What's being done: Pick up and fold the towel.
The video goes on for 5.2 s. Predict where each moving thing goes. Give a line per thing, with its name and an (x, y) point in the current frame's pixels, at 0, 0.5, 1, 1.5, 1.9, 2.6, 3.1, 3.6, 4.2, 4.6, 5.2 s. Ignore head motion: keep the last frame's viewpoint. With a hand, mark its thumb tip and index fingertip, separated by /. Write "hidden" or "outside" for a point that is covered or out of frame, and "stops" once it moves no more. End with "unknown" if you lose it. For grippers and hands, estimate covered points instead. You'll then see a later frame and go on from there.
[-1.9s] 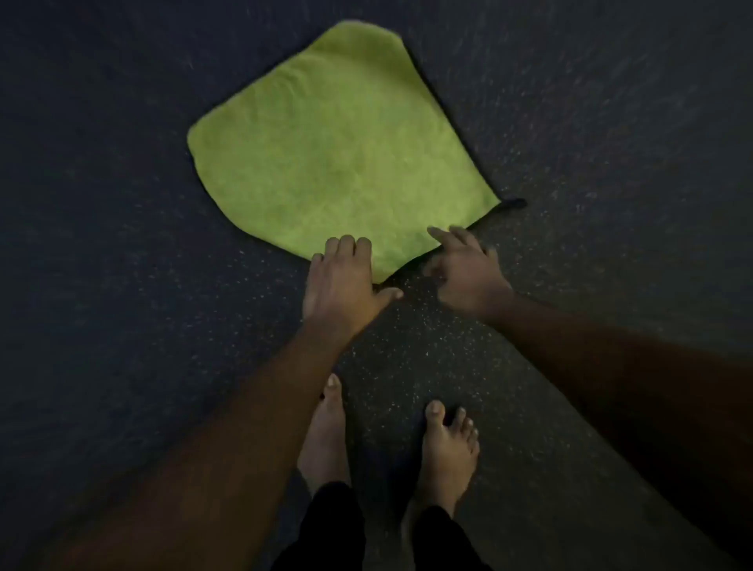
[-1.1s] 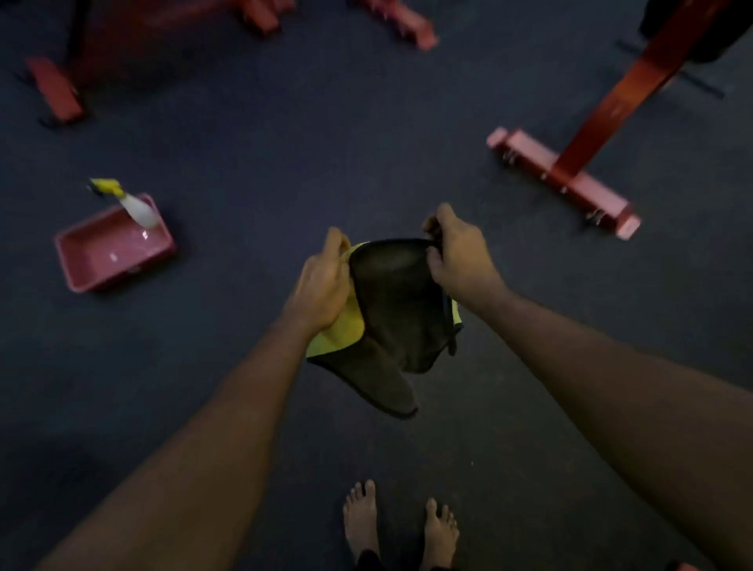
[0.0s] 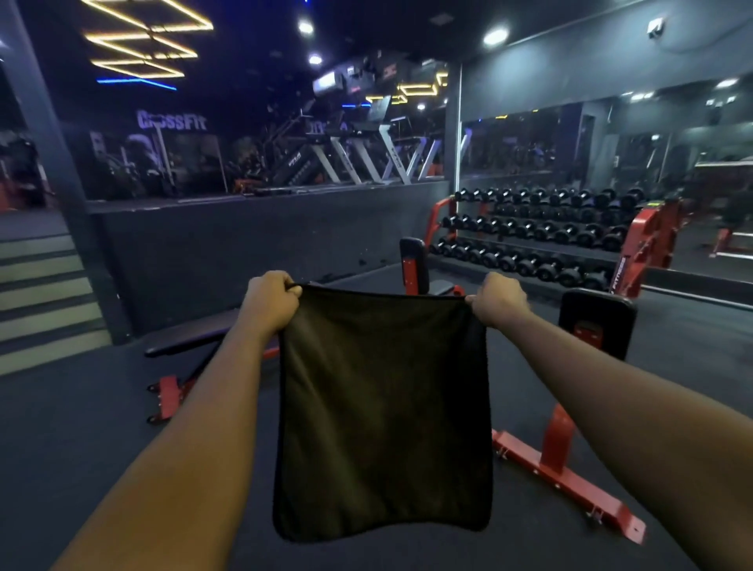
yellow-green towel with dark backing: (385, 410) (363, 402) (360, 439) (349, 426) (333, 396) (369, 403) (333, 370) (328, 350) (324, 328) (335, 396) (356, 367)
left hand: (298, 287)/(294, 292) (349, 290)/(355, 306) (350, 321)/(357, 324) (349, 331)/(352, 320) (299, 299)/(302, 304) (334, 289)/(335, 289) (271, 222)/(263, 235) (201, 262)/(189, 275) (143, 268)/(144, 279) (285, 298)/(268, 306) (316, 333)/(312, 304)
right hand: (467, 298)/(483, 303) (386, 304)/(376, 291) (360, 330)/(371, 318) (351, 317)/(361, 315) (388, 326)/(398, 323) (357, 327)/(365, 312) (388, 403)/(392, 399) (450, 336)/(451, 335) (463, 308)/(466, 301) (357, 308)/(370, 296) (357, 312)/(350, 298)

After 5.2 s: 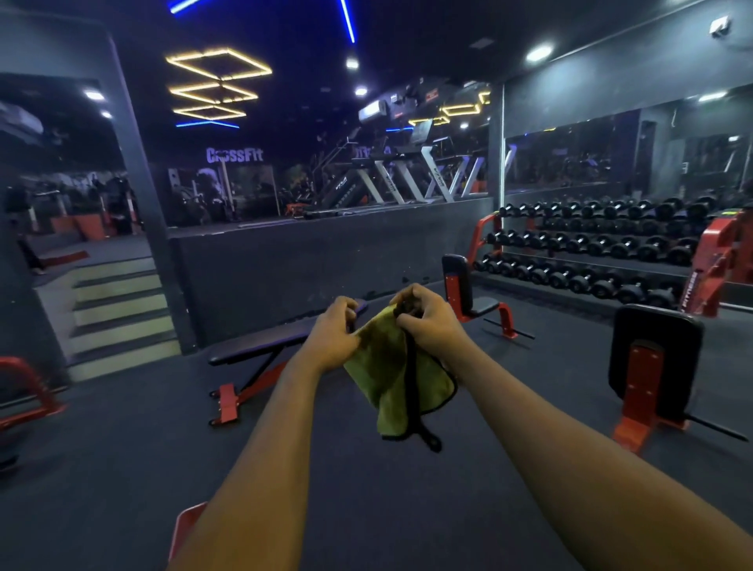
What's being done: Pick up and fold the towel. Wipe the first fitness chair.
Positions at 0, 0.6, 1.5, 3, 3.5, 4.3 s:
yellow-green towel with dark backing: (398, 371) (349, 370) (273, 306) (210, 330) (223, 344) (216, 347)
left hand: (363, 337)/(359, 312) (355, 320)/(351, 298) (258, 300)/(254, 300) (199, 331)/(198, 328) (207, 343)/(211, 343) (209, 350)/(214, 347)
right hand: (398, 319)/(392, 307) (359, 327)/(359, 323) (282, 284)/(283, 287) (223, 324)/(225, 322) (208, 349)/(220, 344) (205, 356)/(210, 347)

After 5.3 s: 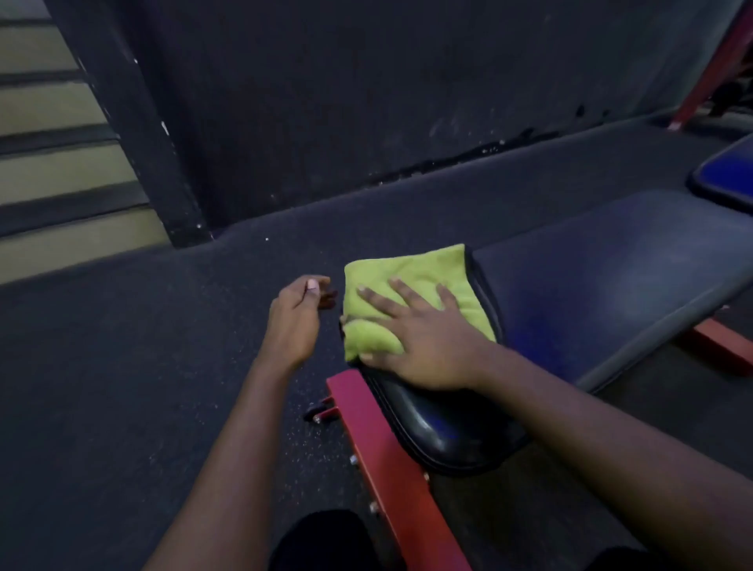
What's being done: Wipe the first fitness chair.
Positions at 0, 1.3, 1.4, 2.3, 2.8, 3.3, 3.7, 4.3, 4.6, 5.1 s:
yellow-green towel with dark backing: (415, 310) (464, 372) (469, 353) (532, 365) (572, 322) (542, 276) (517, 263) (500, 339) (526, 261) (596, 231)
left hand: (313, 281)/(335, 286) (337, 260)/(360, 288) (338, 271)/(357, 287) (360, 269)/(362, 287) (374, 269)/(373, 284) (361, 261)/(374, 283) (354, 257)/(377, 284) (361, 245)/(379, 273) (395, 240)/(402, 268) (458, 227)/(447, 253)
right hand: (361, 357)/(347, 312) (384, 437)/(380, 342) (393, 388)/(397, 317) (441, 353)/(480, 312) (482, 307)/(511, 282) (474, 284)/(481, 249) (462, 271)/(452, 246) (460, 387)/(427, 332) (465, 254)/(469, 240) (542, 230)/(547, 217)

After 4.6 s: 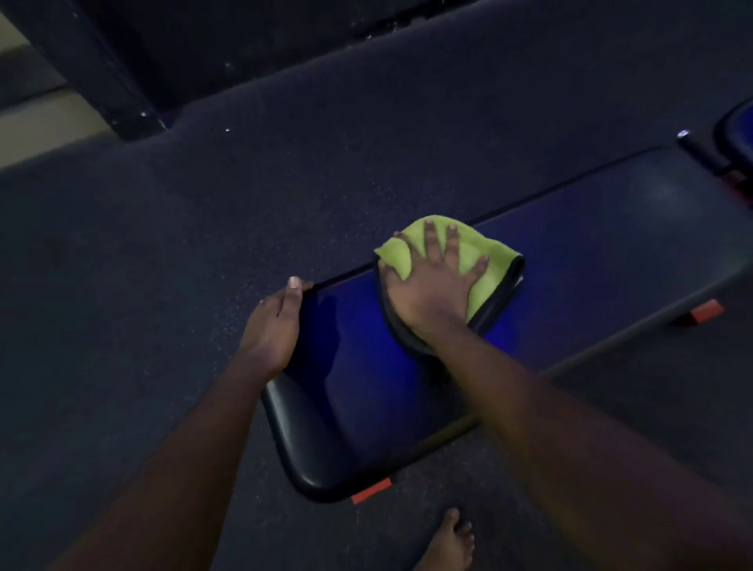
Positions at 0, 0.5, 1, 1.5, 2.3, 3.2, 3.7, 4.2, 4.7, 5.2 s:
yellow-green towel with dark backing: (448, 277) (542, 237) (582, 302) (486, 355) (624, 295) (615, 228) (598, 201) (624, 192) (640, 188) outside
left hand: (292, 277)/(313, 283) (371, 247)/(370, 256) (374, 252)/(368, 259) (378, 251)/(370, 260) (438, 235)/(423, 242) (462, 208)/(433, 228) (466, 209)/(448, 226) (504, 193)/(485, 215) (563, 163)/(533, 186) (577, 166)/(549, 181)
right hand: (382, 268)/(398, 236) (482, 230)/(501, 201) (516, 291)/(541, 254) (418, 353)/(455, 304) (552, 276)/(591, 248) (556, 229)/(569, 188) (550, 195)/(555, 176) (577, 186)/(587, 164) (587, 180)/(601, 164) (720, 185)/(740, 196)

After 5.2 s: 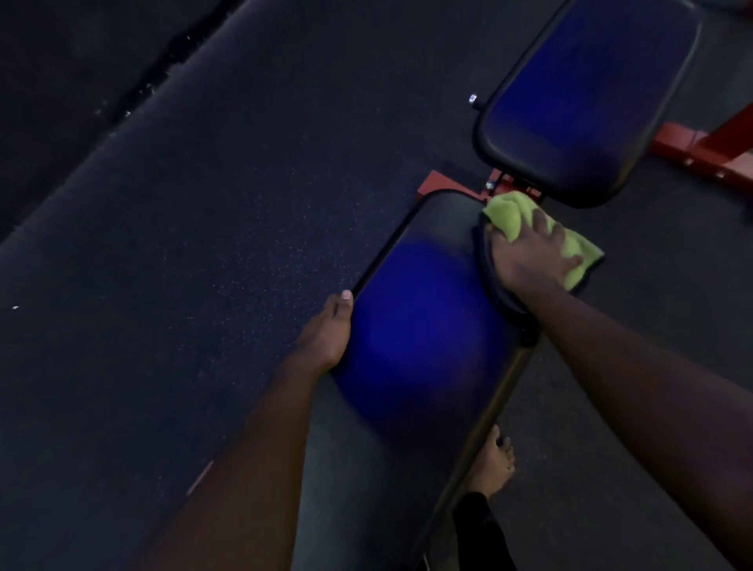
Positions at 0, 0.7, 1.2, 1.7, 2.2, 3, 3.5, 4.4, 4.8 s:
yellow-green towel with dark backing: (539, 250) (532, 278) (456, 321) (517, 361) (559, 290) (460, 202) (460, 203) (362, 285) (381, 261)
left hand: (347, 289)/(340, 292) (351, 291)/(342, 296) (352, 291)/(343, 293) (396, 247)/(376, 249) (389, 243)/(370, 252) (392, 226)/(387, 255) (378, 229)/(384, 263) (261, 396)/(273, 411) (240, 429)/(251, 434)
right hand: (492, 227)/(519, 216) (474, 271)/(501, 240) (403, 352)/(400, 305) (467, 381)/(533, 349) (524, 300)/(571, 275) (424, 195)/(432, 181) (423, 199)/(428, 190) (324, 315)/(339, 298) (340, 285)/(361, 276)

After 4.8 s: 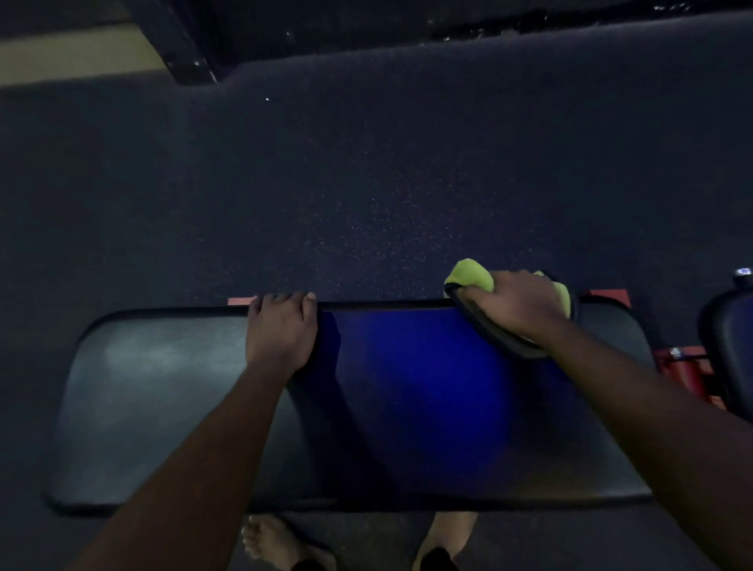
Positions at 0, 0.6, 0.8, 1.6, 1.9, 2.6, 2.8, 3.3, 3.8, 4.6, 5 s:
yellow-green towel with dark backing: (512, 301) (399, 312) (359, 312) (191, 316) (146, 322) (94, 326) (63, 374) (65, 475) (140, 491) (230, 490) (370, 494)
left hand: (303, 296)/(303, 307) (190, 307)/(194, 312) (151, 316)/(157, 314) (37, 357)/(62, 378) (23, 384)/(61, 394) outside/(55, 503) outside/(30, 522) (16, 442)/(29, 461) (44, 479)/(31, 532) (147, 512)/(131, 539) (287, 511)/(275, 526)
right hand: (463, 284)/(482, 296) (353, 310)/(375, 290) (305, 300)/(333, 298) (124, 324)/(159, 295) (96, 343)/(118, 306) (34, 360)/(99, 331) (16, 448)/(77, 395) (132, 304)/(167, 298) (129, 316)/(170, 311) (262, 302)/(293, 303) (261, 303)/(285, 302)

